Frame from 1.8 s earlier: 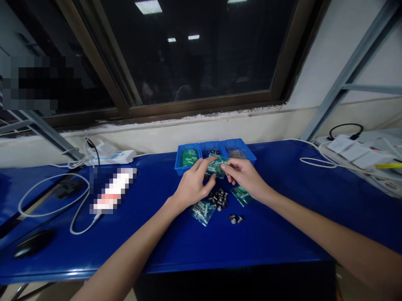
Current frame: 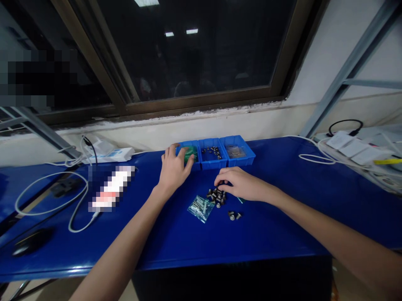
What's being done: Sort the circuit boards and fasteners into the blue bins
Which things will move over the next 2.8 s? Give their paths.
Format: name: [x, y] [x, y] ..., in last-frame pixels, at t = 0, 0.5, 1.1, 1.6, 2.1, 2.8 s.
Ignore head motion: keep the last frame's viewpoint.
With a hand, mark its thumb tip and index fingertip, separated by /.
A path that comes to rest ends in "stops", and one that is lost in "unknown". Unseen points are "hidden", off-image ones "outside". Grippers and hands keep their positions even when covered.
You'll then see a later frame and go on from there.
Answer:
left hand: [192, 155]/[189, 148] [208, 172]/[212, 170] [216, 174]/[214, 175] [213, 171]/[215, 172] [213, 170]/[215, 167] [214, 173]/[213, 172]
right hand: [219, 187]/[216, 189] [221, 184]/[216, 188] [219, 172]/[217, 170] [217, 172]/[216, 169] [218, 170]/[212, 169] [216, 169]/[216, 170]

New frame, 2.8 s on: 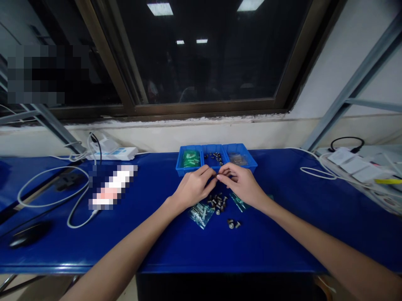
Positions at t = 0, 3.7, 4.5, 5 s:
right hand: [218, 175]/[219, 176] [249, 250]/[253, 258] [235, 189]/[233, 188] [235, 199]/[238, 188]

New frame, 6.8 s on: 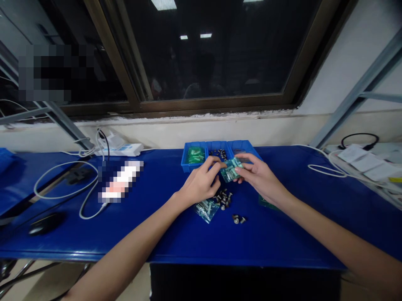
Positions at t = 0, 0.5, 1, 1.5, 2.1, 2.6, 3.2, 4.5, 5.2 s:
green circuit board: [231, 171] [227, 168] [231, 172] [206, 148] [199, 154] stops
green circuit board: [266, 203] [266, 203] [266, 203] [266, 203] [266, 203] [261, 192] [235, 177] [222, 165] [228, 167]
left hand: [219, 176]/[226, 167] [220, 170]/[221, 162] [223, 176]/[228, 165] [201, 153]/[197, 138] [196, 156]/[199, 153] [220, 176]/[227, 172] [221, 181]/[230, 175] [212, 164]/[218, 163] [216, 172]/[225, 159]
right hand: [235, 169]/[234, 158] [232, 172]/[233, 176] [235, 171]/[236, 181] [233, 173]/[227, 163] [246, 188]/[245, 183] [256, 195]/[260, 189] [234, 178]/[229, 163] [229, 169]/[223, 162] [229, 167]/[229, 174]

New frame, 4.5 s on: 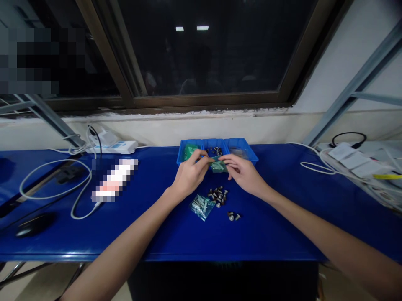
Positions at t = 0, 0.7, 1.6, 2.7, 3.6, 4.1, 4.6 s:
green circuit board: [217, 165] [223, 166] [190, 150] stops
small black and silver fastener: hidden hidden hidden hidden [219, 182] [218, 174] [220, 174]
left hand: [208, 163]/[213, 162] [212, 171]/[221, 158] [188, 150]/[189, 139] [212, 172]/[216, 166] [214, 174]/[217, 171] [216, 179]/[216, 176] [219, 177]/[216, 176]
right hand: [224, 168]/[219, 161] [225, 166]/[224, 173] [221, 171]/[217, 168] [221, 187]/[219, 188] [220, 182]/[221, 185] [222, 172]/[219, 175] [222, 171]/[219, 172]

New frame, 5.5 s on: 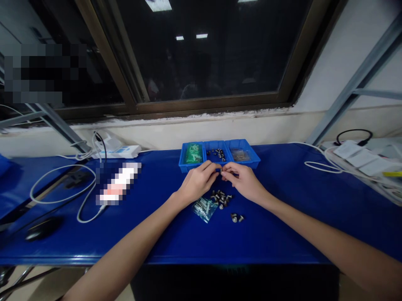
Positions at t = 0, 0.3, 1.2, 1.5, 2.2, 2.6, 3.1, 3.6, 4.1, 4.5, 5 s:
small black and silver fastener: [221, 170] [220, 172] [222, 173] [220, 173] [222, 172] [224, 149] hidden hidden hidden hidden hidden
small black and silver fastener: hidden hidden hidden hidden hidden hidden hidden [231, 191] [227, 182] [224, 178] [224, 175]
left hand: [217, 173]/[222, 169] [220, 175]/[222, 171] [219, 174]/[220, 174] [219, 174]/[217, 179] [220, 174]/[220, 172] [210, 166]/[212, 164] [214, 173]/[217, 173] [216, 176]/[219, 175] [218, 178]/[220, 175] [223, 181]/[220, 179] [221, 178]/[221, 177]
right hand: [222, 173]/[222, 175] [222, 172]/[224, 177] [222, 175]/[222, 176] [223, 174]/[219, 175] [224, 174]/[222, 180] [226, 149]/[225, 147] [228, 195]/[229, 194] [234, 192]/[233, 195] [230, 183]/[229, 186] [225, 179]/[225, 181] [226, 177]/[223, 179]

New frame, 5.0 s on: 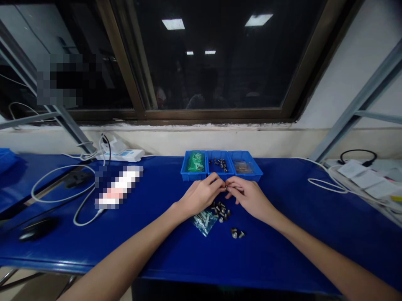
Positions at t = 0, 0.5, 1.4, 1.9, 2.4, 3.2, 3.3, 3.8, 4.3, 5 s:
small black and silver fastener: [226, 186] [226, 185] [224, 187] [224, 186] [226, 186] [225, 187] [225, 186] [228, 191] [226, 168] hidden
left hand: [223, 189]/[223, 188] [223, 186]/[224, 185] [220, 187]/[222, 187] [221, 189]/[221, 189] [224, 188]/[221, 188] [223, 189]/[224, 187] [224, 190]/[224, 187] [227, 191]/[223, 194] [215, 180]/[219, 178] [216, 204]/[218, 203]
right hand: [228, 189]/[225, 190] [227, 187]/[227, 192] [226, 190]/[227, 189] [226, 190]/[226, 189] [230, 185]/[226, 190] [226, 188]/[230, 195] [227, 187]/[230, 192] [230, 193]/[228, 194] [227, 171]/[224, 171] [224, 203]/[223, 205]

